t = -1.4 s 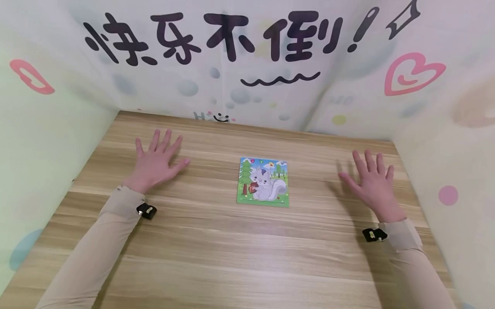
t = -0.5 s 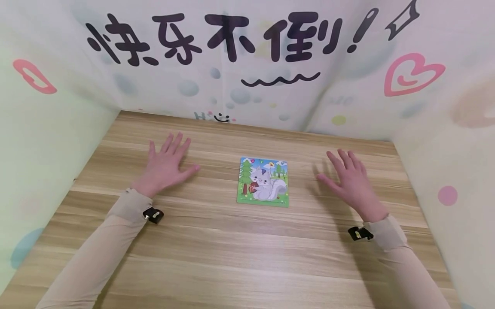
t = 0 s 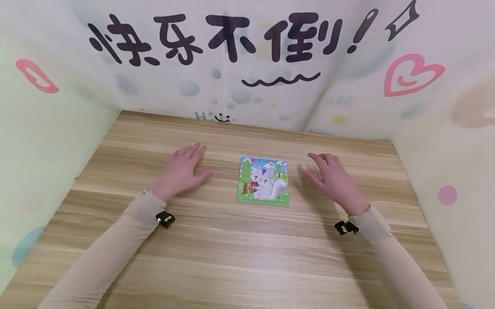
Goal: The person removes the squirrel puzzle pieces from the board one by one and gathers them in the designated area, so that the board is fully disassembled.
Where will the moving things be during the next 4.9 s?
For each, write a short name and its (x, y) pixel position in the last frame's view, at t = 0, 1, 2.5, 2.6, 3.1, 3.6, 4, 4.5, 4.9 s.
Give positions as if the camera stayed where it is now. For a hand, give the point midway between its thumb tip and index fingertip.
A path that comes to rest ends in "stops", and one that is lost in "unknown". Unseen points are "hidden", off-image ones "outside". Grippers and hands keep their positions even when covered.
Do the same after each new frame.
left hand: (208, 158) (242, 168) stops
right hand: (306, 164) (270, 162) (249, 169) stops

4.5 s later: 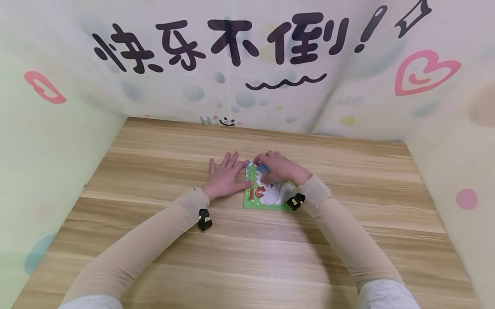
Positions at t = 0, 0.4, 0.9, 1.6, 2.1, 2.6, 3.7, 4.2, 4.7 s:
puzzle piece with green treetop: (255, 172) (255, 172) (256, 171) (258, 171) (281, 168) (304, 169) (318, 170) stops
right hand: (257, 172) (258, 172) (258, 172) (264, 170) (284, 168) (306, 169) (320, 170) (313, 167) (281, 173)

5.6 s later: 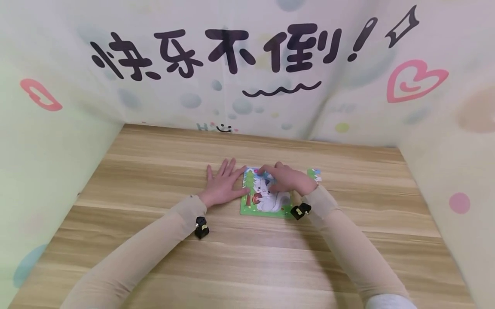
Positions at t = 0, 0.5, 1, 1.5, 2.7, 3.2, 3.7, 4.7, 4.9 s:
puzzle piece with squirrel ear and sky: (266, 178) (266, 178) (266, 178) (266, 178) (266, 178) (266, 178) (268, 178) (285, 180) (295, 180)
right hand: (263, 182) (263, 183) (264, 183) (266, 179) (267, 180) (267, 179) (267, 181) (288, 184) (298, 184)

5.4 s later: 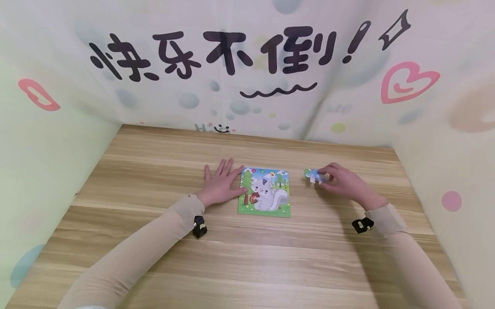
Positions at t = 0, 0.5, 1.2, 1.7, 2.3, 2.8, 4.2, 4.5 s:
puzzle piece with squirrel ear and sky: (315, 176) (325, 176) (328, 175) stops
right hand: (319, 180) (328, 178) (329, 178) (331, 177) (330, 177) (323, 175) (277, 188) (275, 188)

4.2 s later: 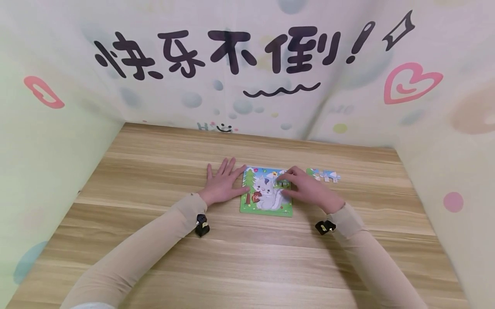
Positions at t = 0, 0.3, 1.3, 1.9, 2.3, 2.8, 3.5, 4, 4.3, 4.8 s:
puzzle piece with sun and small trees: (282, 180) (282, 180) (282, 180) (282, 180) (282, 180) (282, 180) (284, 178) (286, 179) (293, 179) (319, 178)
right hand: (279, 187) (278, 187) (278, 186) (277, 186) (278, 186) (279, 184) (286, 179) (289, 181) (298, 180) (321, 179)

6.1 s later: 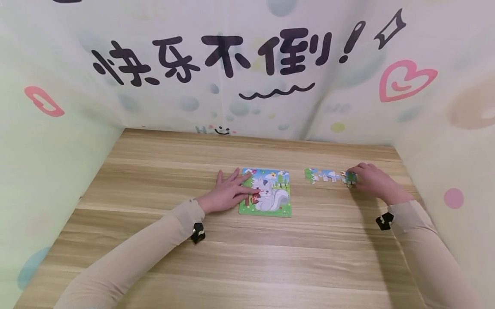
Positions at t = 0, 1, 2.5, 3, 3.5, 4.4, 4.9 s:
left hand: (252, 194) (252, 194) (248, 184) stops
right hand: (350, 179) (349, 178) (267, 187) (256, 196) (254, 195) (254, 195) (253, 191)

